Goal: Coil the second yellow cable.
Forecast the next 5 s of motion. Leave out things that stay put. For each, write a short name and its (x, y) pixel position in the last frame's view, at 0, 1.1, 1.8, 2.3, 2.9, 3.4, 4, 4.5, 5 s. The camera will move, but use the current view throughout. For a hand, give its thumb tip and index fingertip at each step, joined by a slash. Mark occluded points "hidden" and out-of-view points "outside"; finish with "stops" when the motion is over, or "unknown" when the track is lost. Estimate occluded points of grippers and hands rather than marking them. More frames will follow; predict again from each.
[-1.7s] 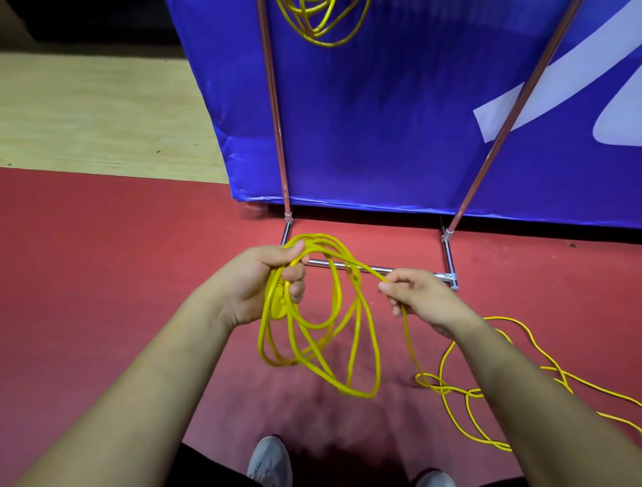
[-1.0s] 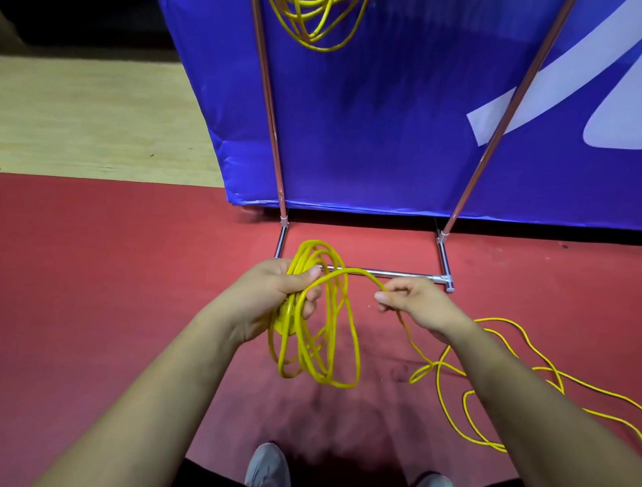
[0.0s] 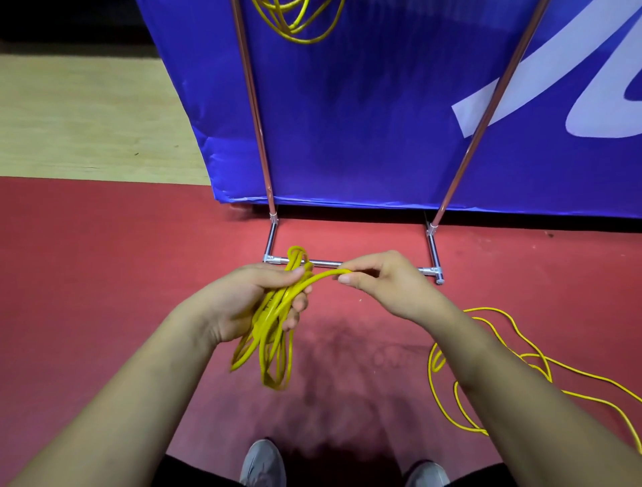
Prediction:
yellow cable: (275, 316) (281, 278) (295, 315) (272, 300) (289, 317) (275, 326) (267, 330) (250, 314) (292, 332)
left hand: (309, 274)/(311, 293) (259, 236)/(264, 243) (317, 284)/(315, 292) (290, 269)/(289, 267) (293, 274)/(290, 273) (299, 294)/(304, 304) (312, 296)/(311, 310) (274, 265)/(283, 287) (307, 285)/(302, 294)
right hand: (341, 277)/(334, 276) (385, 301)/(395, 306) (331, 273)/(337, 288) (370, 292)/(374, 297) (338, 290)/(347, 299) (338, 281)/(332, 286) (328, 285)/(328, 288) (354, 280)/(349, 283) (343, 274)/(348, 279)

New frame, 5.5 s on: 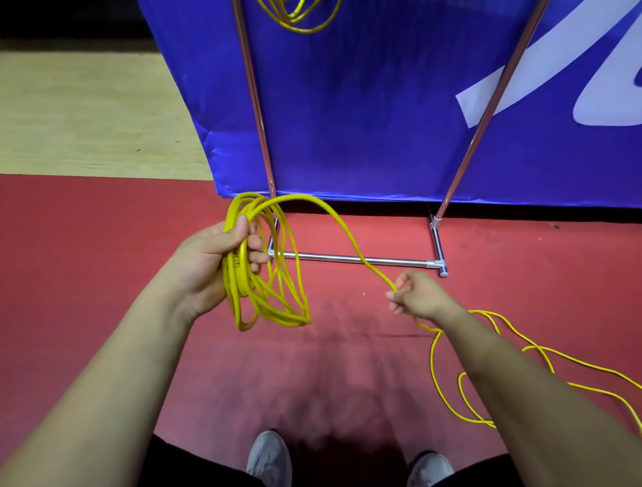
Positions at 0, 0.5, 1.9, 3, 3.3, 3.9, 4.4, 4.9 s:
yellow cable: (261, 263) (282, 302) (294, 314) (289, 308) (281, 313) (280, 313) (291, 309) (297, 308)
left hand: (254, 216)/(256, 231) (308, 271)/(307, 282) (321, 275)/(314, 283) (304, 264)/(300, 270) (309, 272)/(311, 285) (305, 275)/(307, 288) (307, 279)/(312, 284) (310, 281)/(318, 277)
right hand: (392, 296)/(399, 292) (343, 289)/(339, 292) (337, 274)/(343, 272) (348, 283)/(352, 288) (345, 272)/(340, 270) (349, 267)/(350, 268) (357, 273)/(356, 276) (355, 277)/(365, 287)

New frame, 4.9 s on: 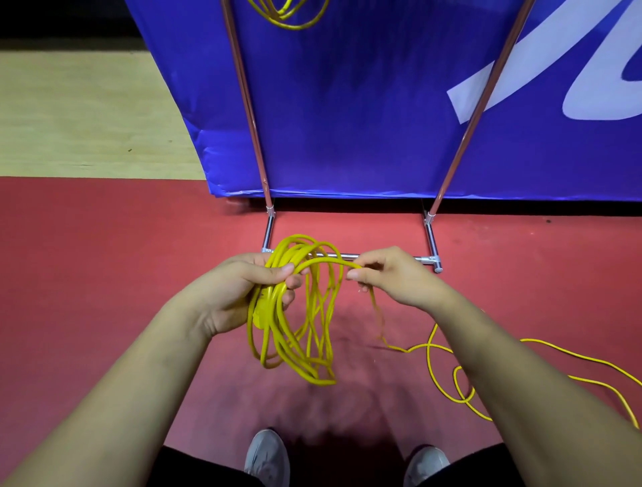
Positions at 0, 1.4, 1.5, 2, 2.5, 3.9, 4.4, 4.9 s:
yellow cable: (289, 306) (286, 312) (288, 315) (286, 309) (279, 316) (276, 323) (270, 321) (271, 273)
left hand: (301, 278)/(310, 274) (299, 277)/(301, 279) (294, 268)/(297, 268) (299, 266)/(303, 267) (305, 278)/(301, 281) (307, 299)/(306, 303) (307, 300)/(304, 305) (267, 233)/(274, 234)
right hand: (348, 273)/(357, 283) (337, 259)/(342, 262) (354, 258)/(355, 259) (326, 267)/(329, 271) (313, 286)/(319, 287) (307, 291)/(307, 296) (327, 285)/(322, 284) (381, 292)/(387, 298)

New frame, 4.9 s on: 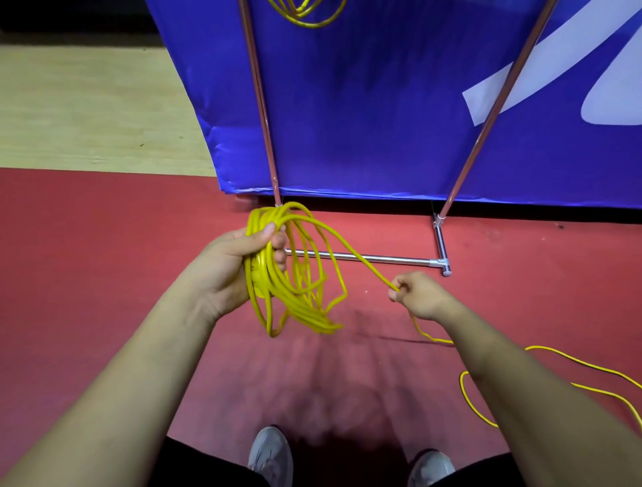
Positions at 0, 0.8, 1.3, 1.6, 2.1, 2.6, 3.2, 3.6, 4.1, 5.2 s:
yellow cable: (283, 271) (300, 313) (284, 301) (295, 315) (281, 312) (281, 296) (290, 316) (278, 308) (281, 303) (262, 273)
left hand: (283, 230)/(289, 231) (313, 271)/(317, 273) (298, 270)/(311, 265) (306, 263)/(323, 275) (312, 284)/(316, 288) (298, 273)/(309, 271) (319, 297)/(314, 290) (310, 280)/(312, 288) (297, 269)/(302, 276) (262, 223)/(265, 228)
right hand: (392, 294)/(398, 300) (341, 262)/(347, 267) (364, 254)/(361, 258) (344, 267)/(339, 266) (364, 261)/(360, 260) (361, 270)/(357, 279) (338, 279)/(342, 283) (343, 271)/(341, 275) (369, 269)/(367, 275) (383, 294)/(389, 291)

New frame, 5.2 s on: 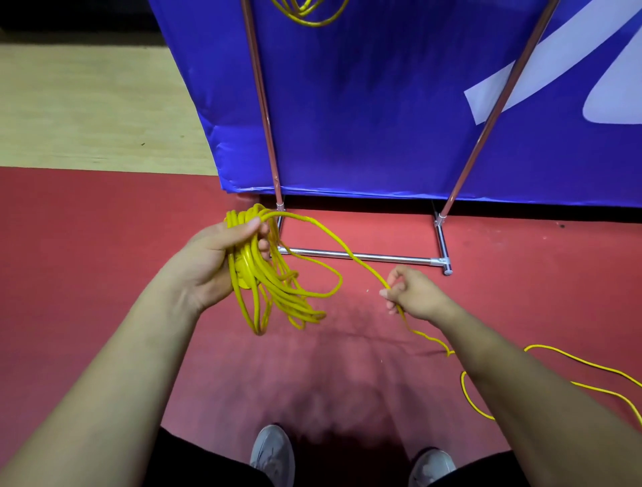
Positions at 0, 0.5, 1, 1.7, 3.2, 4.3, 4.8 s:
yellow cable: (266, 271) (280, 300) (298, 303) (284, 309) (299, 313) (299, 314) (266, 287)
left hand: (266, 222)/(269, 227) (316, 264)/(318, 267) (320, 264)/(325, 274) (313, 258)/(311, 271) (327, 286)/(323, 290) (311, 267)/(315, 268) (263, 227)/(260, 236)
right hand: (386, 293)/(391, 290) (330, 275)/(327, 282) (370, 264)/(368, 262) (367, 255)/(357, 255) (356, 266)/(354, 266) (348, 279)/(358, 283) (386, 294)/(389, 297)

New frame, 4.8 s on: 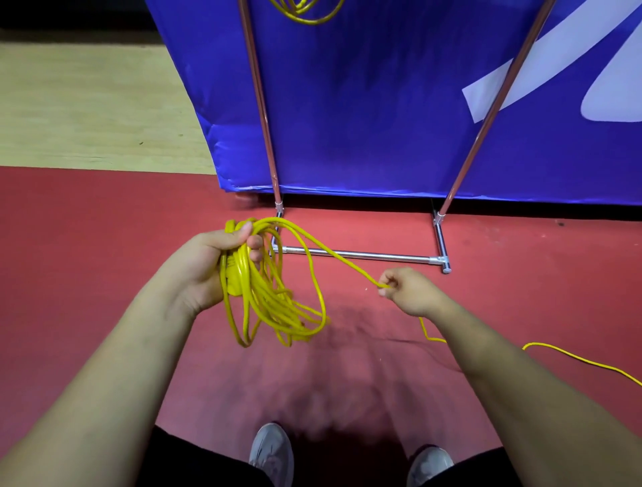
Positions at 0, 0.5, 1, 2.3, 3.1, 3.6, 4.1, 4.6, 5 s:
yellow cable: (263, 285) (249, 282) (296, 308) (287, 303) (286, 304) (287, 306) (299, 314) (260, 298) (257, 270)
left hand: (259, 225)/(256, 234) (259, 238)/(264, 242) (301, 258)/(303, 257) (294, 268)/(302, 265) (306, 283)/(317, 283) (306, 285)/(314, 289) (317, 281)/(309, 279) (282, 263)/(291, 263) (253, 226)/(255, 225)
right hand: (384, 292)/(386, 295) (375, 322)/(367, 330) (357, 270)/(360, 275) (357, 280)/(364, 285) (344, 266)/(344, 272) (352, 270)/(355, 279) (350, 257)/(357, 262) (381, 274)/(393, 275) (398, 288)/(412, 298)

